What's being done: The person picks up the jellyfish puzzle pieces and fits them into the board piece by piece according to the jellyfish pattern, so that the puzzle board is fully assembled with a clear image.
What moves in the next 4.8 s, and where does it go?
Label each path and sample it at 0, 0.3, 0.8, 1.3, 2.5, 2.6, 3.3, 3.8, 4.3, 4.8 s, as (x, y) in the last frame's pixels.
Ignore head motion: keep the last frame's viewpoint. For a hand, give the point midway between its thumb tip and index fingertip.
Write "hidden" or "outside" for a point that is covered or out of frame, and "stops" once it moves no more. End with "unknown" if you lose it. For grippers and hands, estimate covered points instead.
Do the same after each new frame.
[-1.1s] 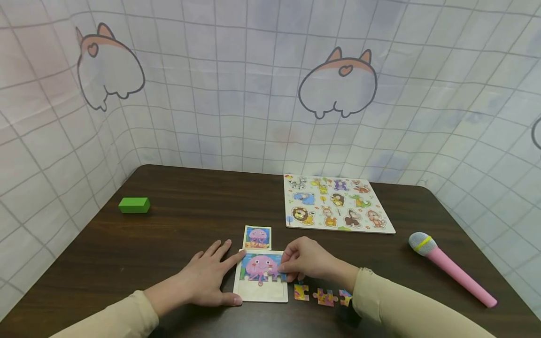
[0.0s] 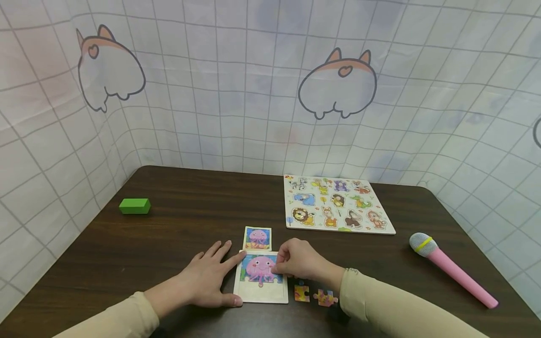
yellow and green corner puzzle piece: (302, 294) (302, 294) (302, 294) (302, 294) (302, 294) (302, 294) (300, 293) (286, 288) (254, 288) (246, 290)
right hand: (275, 267) (273, 267) (276, 268) (279, 269) (299, 275) (299, 280) (298, 287) (286, 277) (257, 277) (248, 278)

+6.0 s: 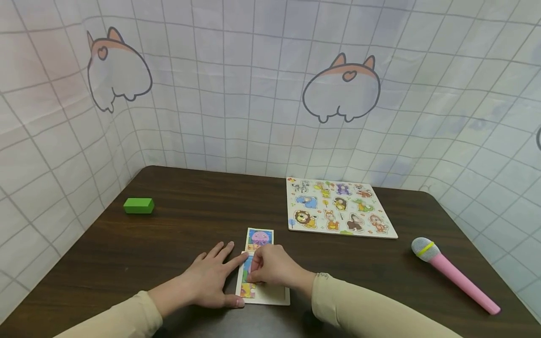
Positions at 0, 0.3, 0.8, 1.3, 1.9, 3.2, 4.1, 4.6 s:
right hand: (250, 275) (250, 275) (250, 275) (249, 275) (250, 280) (250, 276) (251, 302) (250, 302)

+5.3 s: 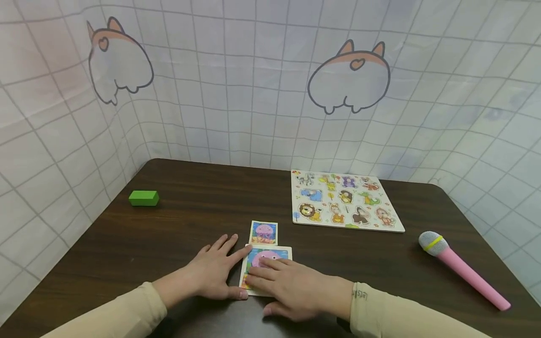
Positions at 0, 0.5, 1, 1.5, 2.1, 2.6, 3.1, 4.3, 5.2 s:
pink and orange two-tab puzzle piece: hidden hidden hidden hidden (331, 294) (331, 294) (327, 299) (265, 284) (265, 284)

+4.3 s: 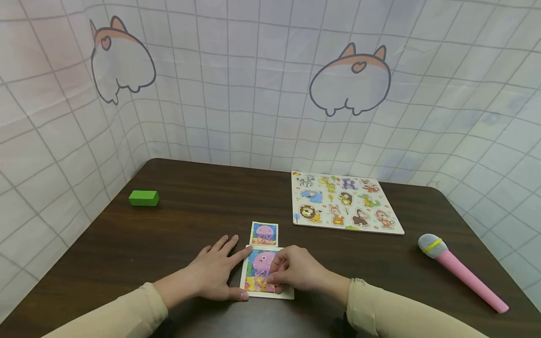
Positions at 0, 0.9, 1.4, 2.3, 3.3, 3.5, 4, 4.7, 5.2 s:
blue, purple and yellow corner puzzle piece: (354, 298) (354, 298) (354, 298) (354, 298) (353, 298) (352, 298) (346, 286) (292, 279) (282, 286)
right hand: (268, 276) (268, 274) (270, 276) (297, 269) (349, 290) (348, 291) (340, 282) (294, 273) (284, 278)

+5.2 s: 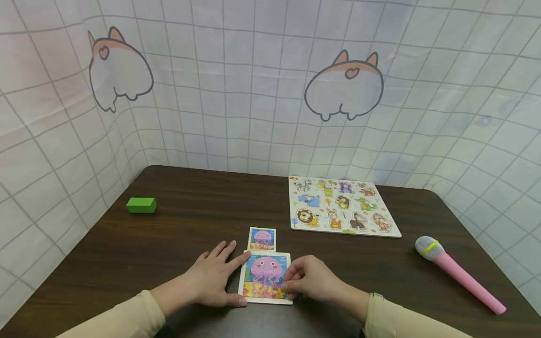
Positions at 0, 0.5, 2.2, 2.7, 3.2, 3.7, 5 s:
right hand: (282, 282) (283, 283) (282, 270) (266, 281) (265, 283) (267, 283) (273, 287)

